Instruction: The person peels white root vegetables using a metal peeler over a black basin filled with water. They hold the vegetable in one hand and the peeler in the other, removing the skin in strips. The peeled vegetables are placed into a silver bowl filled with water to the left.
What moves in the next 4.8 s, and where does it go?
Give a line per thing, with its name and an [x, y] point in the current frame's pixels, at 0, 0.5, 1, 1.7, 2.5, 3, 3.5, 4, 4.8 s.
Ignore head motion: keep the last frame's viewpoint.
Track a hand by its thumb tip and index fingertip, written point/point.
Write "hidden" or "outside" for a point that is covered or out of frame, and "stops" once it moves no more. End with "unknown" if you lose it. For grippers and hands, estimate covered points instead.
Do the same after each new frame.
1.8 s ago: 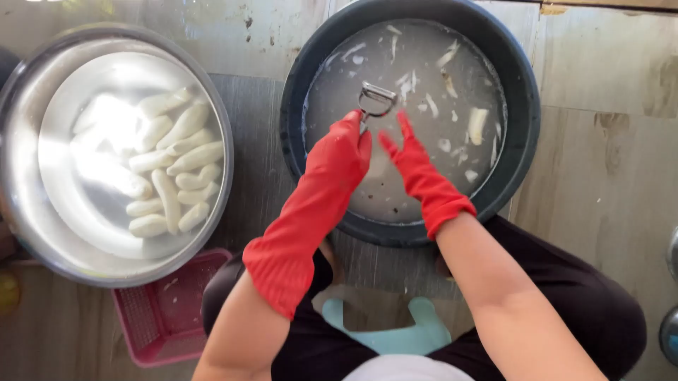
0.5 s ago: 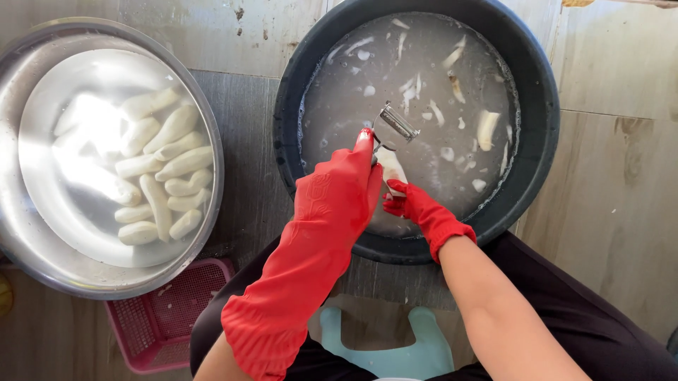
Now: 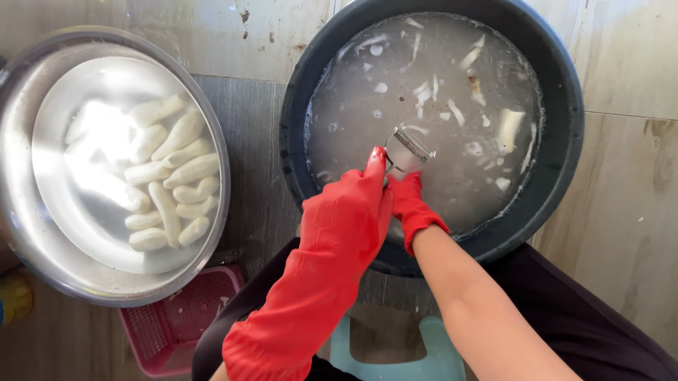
metal Y-shaped peeler: [400, 157] [397, 150] [400, 152] [403, 166] [450, 188] [479, 173] [486, 177] [468, 212] [490, 149]
thick white root vegetable piece: [403, 185] [403, 183] [404, 180] [414, 179] [500, 194] [503, 150] [514, 145] [548, 159] [529, 143]
left hand: [385, 190]/[375, 163] [383, 193]/[371, 168] [384, 188]/[372, 170] [379, 190]/[384, 175] [427, 206]/[414, 189] [444, 205]/[433, 183] [461, 203]/[452, 183] [500, 246]/[495, 204] [455, 202]/[464, 123]
right hand: [380, 178]/[406, 179] [375, 191]/[376, 192] [395, 181]/[393, 168] [422, 173]/[411, 179] [526, 152]/[467, 158] [514, 99]/[455, 101] [559, 111]/[491, 97] [612, 150]/[533, 114] [539, 153]/[540, 102]

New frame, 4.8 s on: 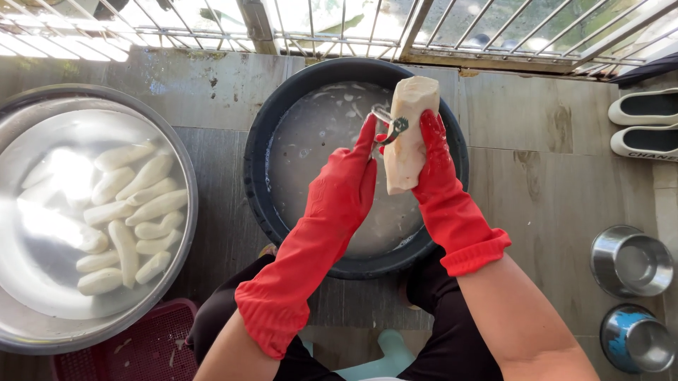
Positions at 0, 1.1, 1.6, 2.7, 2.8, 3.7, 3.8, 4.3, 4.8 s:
metal Y-shaped peeler: [383, 132] [393, 138] [381, 152] [374, 156] [381, 151] [396, 157] [395, 158] [397, 163] [382, 148]
thick white root vegetable piece: [409, 134] [405, 136] [414, 127] [430, 123] [426, 124] [411, 133] [413, 133] [425, 130] [426, 133]
left hand: [369, 166]/[368, 120] [383, 182]/[384, 140] [362, 179]/[368, 144] [356, 183]/[363, 156] [363, 179]/[370, 150] [375, 184]/[387, 152] [371, 186]/[388, 153] [367, 193]/[388, 163] [367, 182]/[368, 142]
right hand: [414, 138]/[411, 112] [431, 115]/[412, 106] [425, 117]/[411, 113] [457, 106]/[443, 100] [449, 114]/[438, 107] [412, 110]/[424, 100] [414, 108]/[432, 101] [435, 98]/[457, 107] [445, 110]/[439, 94]

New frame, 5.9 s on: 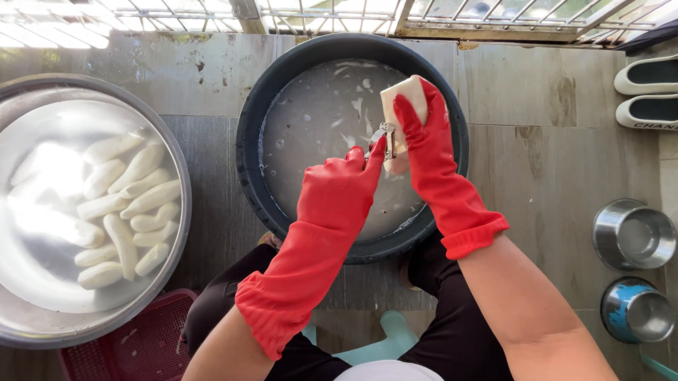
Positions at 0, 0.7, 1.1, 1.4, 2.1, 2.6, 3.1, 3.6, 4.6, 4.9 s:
metal Y-shaped peeler: [382, 144] [380, 132] [384, 131] [374, 118] [387, 127] [376, 145] [367, 150] [405, 128] [402, 124] [400, 120]
thick white root vegetable piece: [400, 122] [409, 118] [418, 112] [413, 114] [411, 109] [442, 99] [451, 96] [441, 94] [441, 98] [430, 103]
left hand: [351, 168]/[383, 142] [350, 168]/[376, 129] [352, 162]/[378, 130] [360, 155]/[365, 117] [372, 162]/[375, 125] [353, 172]/[367, 144] [343, 177]/[358, 147] [348, 182]/[398, 130] [357, 153]/[396, 121] [366, 155]/[390, 122]
right hand: [394, 98]/[418, 82] [425, 89]/[437, 83] [441, 84]/[449, 81] [436, 80]/[423, 84] [435, 89]/[408, 95] [465, 82]/[441, 85] [483, 75]/[454, 75] [401, 157]/[436, 144] [469, 81]/[447, 77] [458, 95]/[434, 86]

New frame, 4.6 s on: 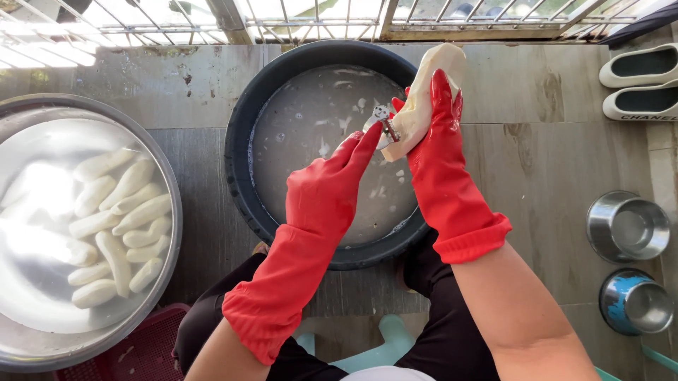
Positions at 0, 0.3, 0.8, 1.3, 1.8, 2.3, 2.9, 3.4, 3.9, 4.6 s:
metal Y-shaped peeler: [382, 130] [380, 126] [362, 120] [374, 136] [355, 108] [352, 99] [352, 125] [368, 130] [376, 117] [376, 134]
thick white root vegetable piece: [421, 102] [411, 107] [395, 121] [402, 115] [387, 123] [383, 131] [380, 133] [386, 130] [388, 125] [410, 114]
left hand: [340, 160]/[376, 128] [349, 162]/[369, 129] [349, 158]/[349, 113] [356, 171]/[358, 133] [345, 146]/[342, 104] [342, 143]/[338, 103] [335, 157]/[340, 120] [354, 165]/[355, 126] [360, 158]/[362, 119] [359, 165]/[366, 134]
right hand: [445, 85]/[426, 81] [437, 98]/[415, 90] [419, 127]/[410, 110] [421, 124]/[409, 107] [413, 109]/[389, 94] [401, 107]/[371, 100] [398, 105]/[372, 103] [401, 112]/[374, 102] [407, 90]/[381, 86] [442, 70]/[402, 82]

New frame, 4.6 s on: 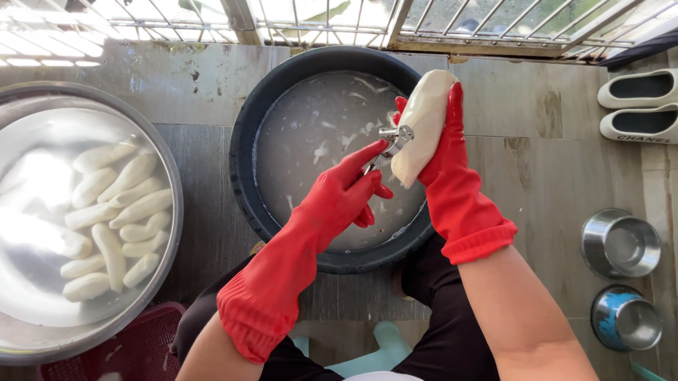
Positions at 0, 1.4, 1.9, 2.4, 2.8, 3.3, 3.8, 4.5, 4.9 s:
metal Y-shaped peeler: [390, 144] [387, 150] [347, 116] [350, 164] [368, 181] [328, 167] [347, 174] [335, 171] [336, 163]
thick white root vegetable piece: [423, 126] [409, 130] [392, 168] [395, 187] [394, 201] [400, 203] [395, 195] [386, 183] [388, 182]
left hand: [371, 174]/[379, 143] [362, 181]/[375, 143] [340, 154]/[333, 133] [333, 169]/[330, 175] [346, 172]/[321, 190] [309, 160]/[291, 176] [323, 162]/[300, 182] [313, 162]/[291, 184] [318, 155]/[296, 180]
right hand: [458, 85]/[415, 94] [422, 122]/[400, 113] [384, 165]/[366, 133] [389, 199]/[364, 162] [384, 214]/[353, 175] [394, 225]/[364, 178] [393, 231]/[362, 169] [377, 216]/[370, 155] [374, 216]/[370, 157]

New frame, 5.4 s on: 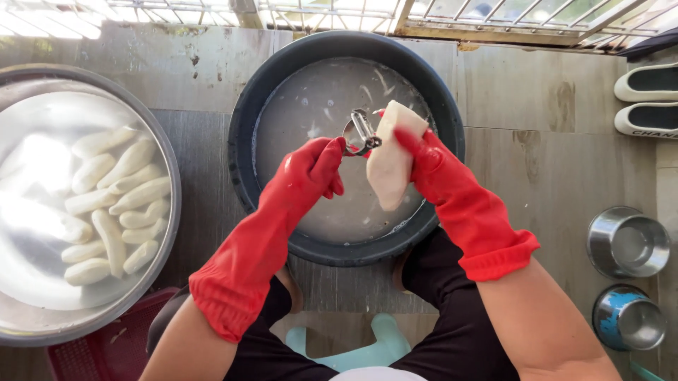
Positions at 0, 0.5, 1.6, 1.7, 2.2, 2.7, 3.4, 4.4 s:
metal Y-shaped peeler: [357, 134] [366, 120] [361, 151] [375, 143] [367, 133] [390, 145] [377, 158] [369, 142]
thick white root vegetable piece: [394, 155] [394, 152] [430, 122] [420, 125] [409, 118] [423, 126] [444, 126] [450, 128]
left hand: [341, 142]/[347, 162] [352, 135]/[363, 135] [351, 173]/[343, 181] [362, 164]/[353, 175] [356, 158]/[368, 156] [369, 167]/[378, 163] [356, 176]/[361, 153] [349, 156]/[353, 152]
right hand: [384, 145]/[385, 124] [420, 115]/[388, 116] [471, 97]/[436, 90] [455, 104]/[425, 95] [436, 86]/[409, 96] [445, 94]/[429, 100] [461, 95]/[458, 103] [475, 99]/[457, 113]

